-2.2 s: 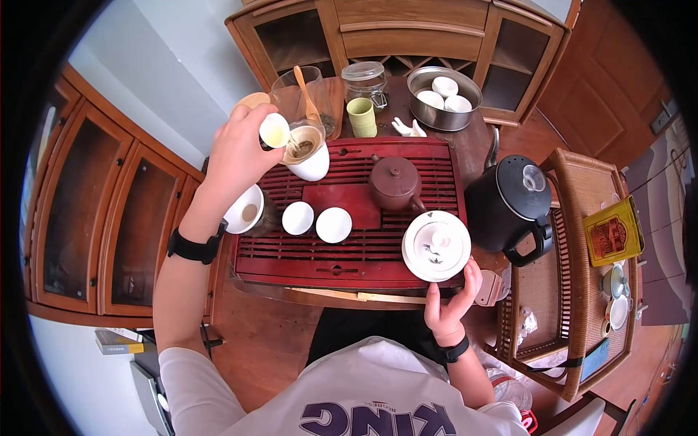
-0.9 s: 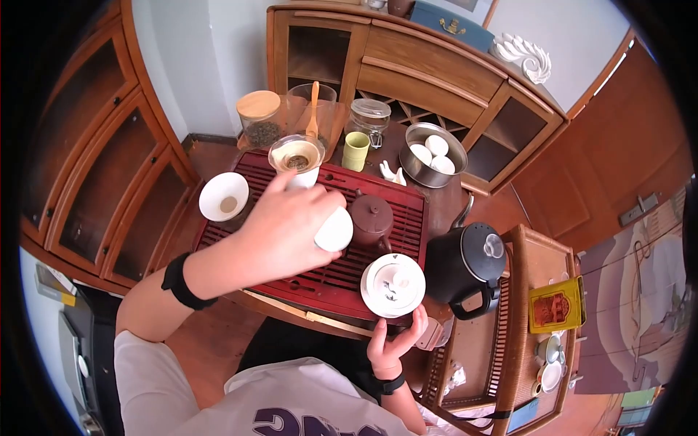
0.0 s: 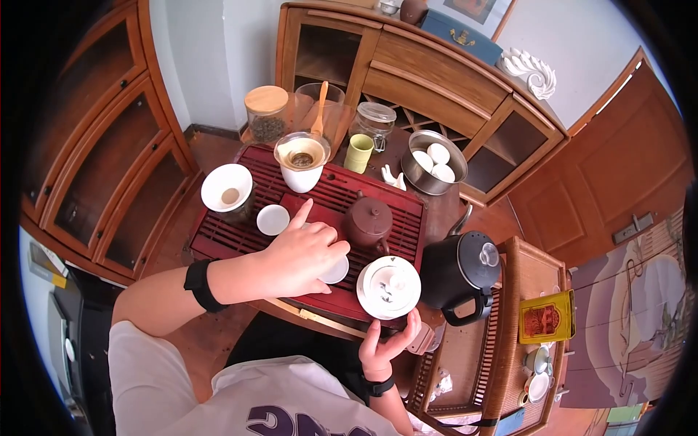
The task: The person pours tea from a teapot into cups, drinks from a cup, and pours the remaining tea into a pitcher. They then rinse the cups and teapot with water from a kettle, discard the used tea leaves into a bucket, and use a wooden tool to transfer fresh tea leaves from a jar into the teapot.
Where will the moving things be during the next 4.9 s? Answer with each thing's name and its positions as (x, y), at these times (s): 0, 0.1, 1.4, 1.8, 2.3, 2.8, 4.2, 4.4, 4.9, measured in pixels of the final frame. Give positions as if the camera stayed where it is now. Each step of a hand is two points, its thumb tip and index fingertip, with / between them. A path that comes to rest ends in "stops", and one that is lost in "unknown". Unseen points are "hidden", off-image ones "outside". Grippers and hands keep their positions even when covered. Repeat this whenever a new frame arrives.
white pitcher with tea strainer: (302, 162) (302, 162) (302, 162) (302, 162) (302, 162) (308, 172) (315, 177) stops
left hand: (320, 287)/(335, 252) (322, 283)/(339, 243) (284, 190)/(327, 136) (314, 180)/(310, 124) (319, 190)/(332, 122) (301, 182)/(318, 144) (304, 187)/(320, 147) (305, 188)/(327, 149) (313, 191)/(331, 141)

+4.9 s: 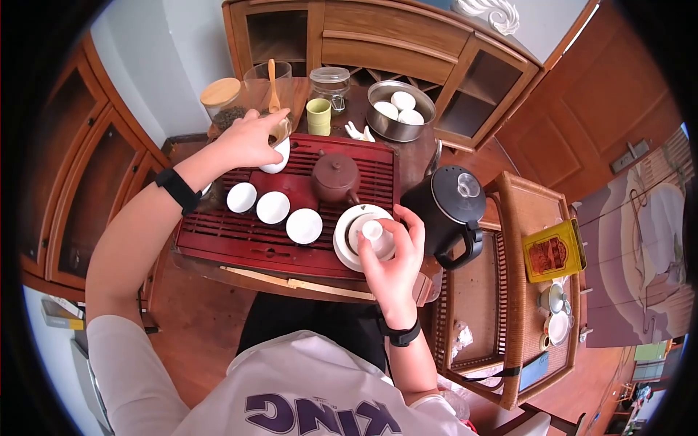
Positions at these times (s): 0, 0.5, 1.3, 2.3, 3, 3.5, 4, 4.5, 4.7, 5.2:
white pitcher with tea strainer: (275, 149) (275, 147) (326, 174) (344, 213) (347, 229) (354, 217) (346, 224) (351, 214) (342, 210) (353, 207)
white gaiwan lid: (370, 234) (405, 237) (407, 255) (394, 250) stops
left hand: (274, 161)/(283, 111) (273, 158)/(283, 112) (307, 198)/(362, 144) (316, 217)/(374, 198) (322, 226)/(373, 215) (329, 211)/(377, 201) (321, 223)/(367, 209) (329, 207)/(374, 195) (320, 204)/(365, 191) (328, 203)/(383, 186)
right hand: (362, 239)/(377, 224) (397, 240)/(414, 228) (401, 255)/(421, 250) (388, 250)/(412, 244) unknown

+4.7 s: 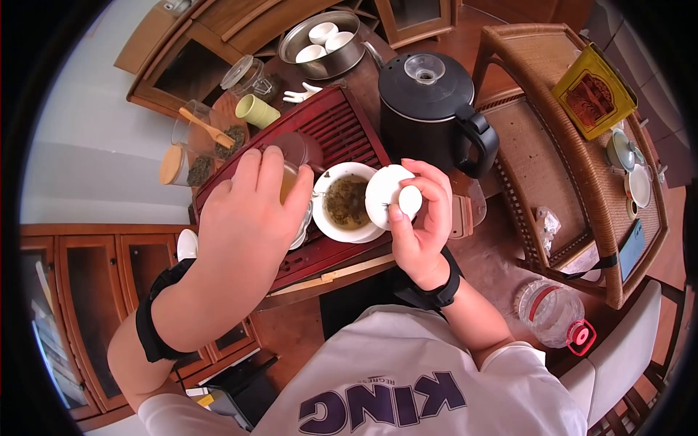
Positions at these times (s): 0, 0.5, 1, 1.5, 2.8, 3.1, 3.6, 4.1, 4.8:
white pitcher with tea strainer: (292, 204) (292, 198) (210, 163) (225, 182) (223, 188) stops
white gaiwan lid: (393, 197) (391, 196) (390, 196) (335, 193) (362, 179) (342, 206) (344, 204) (348, 189) (339, 213)
left hand: (266, 215)/(299, 169) (267, 213)/(301, 155) (208, 174)/(198, 129) (231, 191)/(217, 153) (208, 222)/(154, 169) (344, 270)/(254, 214) (377, 226)/(291, 194) (373, 225)/(289, 199) (374, 222)/(287, 203)

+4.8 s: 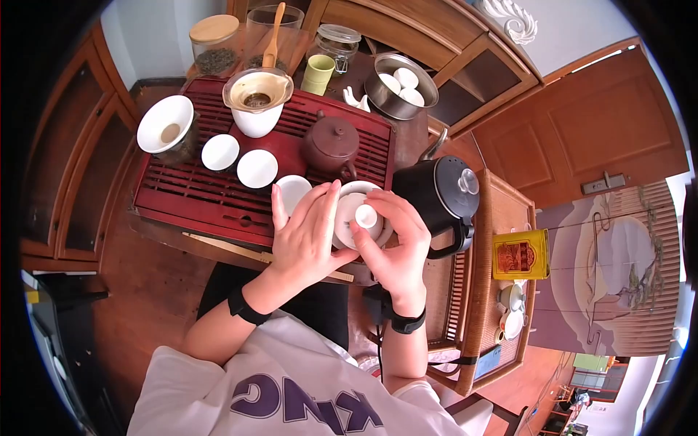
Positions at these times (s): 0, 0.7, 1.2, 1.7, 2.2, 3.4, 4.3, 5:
small white teacup: (291, 192) (291, 192) (291, 192) (294, 192) (262, 163) (256, 155) (227, 140) (232, 145)
small white teacup: (256, 169) (256, 169) (256, 169) (256, 169) hidden (255, 172) (231, 157) (235, 165)
left hand: (359, 242)/(334, 179) (334, 244)/(344, 191) (306, 222)/(332, 181) (299, 218)/(322, 179) (274, 188)/(276, 148) (254, 179)/(245, 147) (238, 167)/(221, 154) (176, 167)/(131, 138)

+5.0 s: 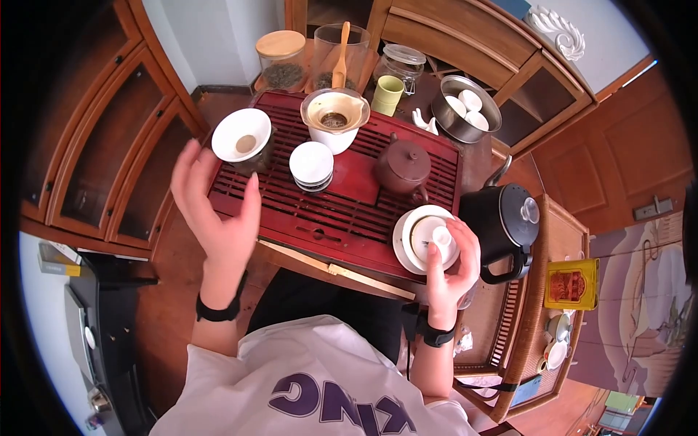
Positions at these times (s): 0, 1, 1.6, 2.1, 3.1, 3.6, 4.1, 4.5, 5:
white gaiwan lid: (433, 238) (433, 238) (433, 238) (432, 239) (448, 232) (425, 237) (441, 235) (460, 228) (424, 242)
dark cup with white funnel strainer: (244, 141) (268, 107) (271, 114) stops
left hand: (254, 178)/(210, 148) (277, 137)/(262, 79) (263, 148)/(245, 75) (410, 290)/(399, 207) (424, 270)/(414, 193) (419, 272)/(408, 192) (416, 268)/(409, 192) (419, 272)/(417, 203) (415, 266)/(415, 203)
right hand: (430, 245)/(447, 227) (431, 245)/(446, 229) (430, 244)/(448, 227) (427, 244)/(444, 227) (443, 236)/(458, 220) (420, 244)/(437, 224) (436, 241)/(451, 223) (454, 233)/(472, 218) (418, 248)/(433, 226)

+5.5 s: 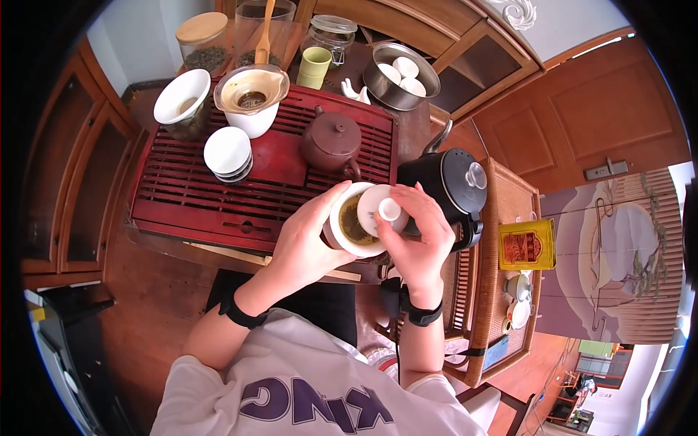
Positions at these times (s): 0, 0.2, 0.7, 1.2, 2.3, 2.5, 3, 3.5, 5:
white gaiwan lid: (383, 210) (397, 207) (366, 225) (364, 213) (358, 225) (360, 209) (390, 217) (356, 221) (358, 213)
right hand: (379, 216)/(391, 196) (394, 212)/(408, 193) (365, 229)/(380, 208) (361, 222)/(373, 198) (355, 233)/(369, 208) (357, 219)/(369, 196) (386, 219)/(394, 202) (352, 227)/(360, 207) (353, 221)/(361, 202)

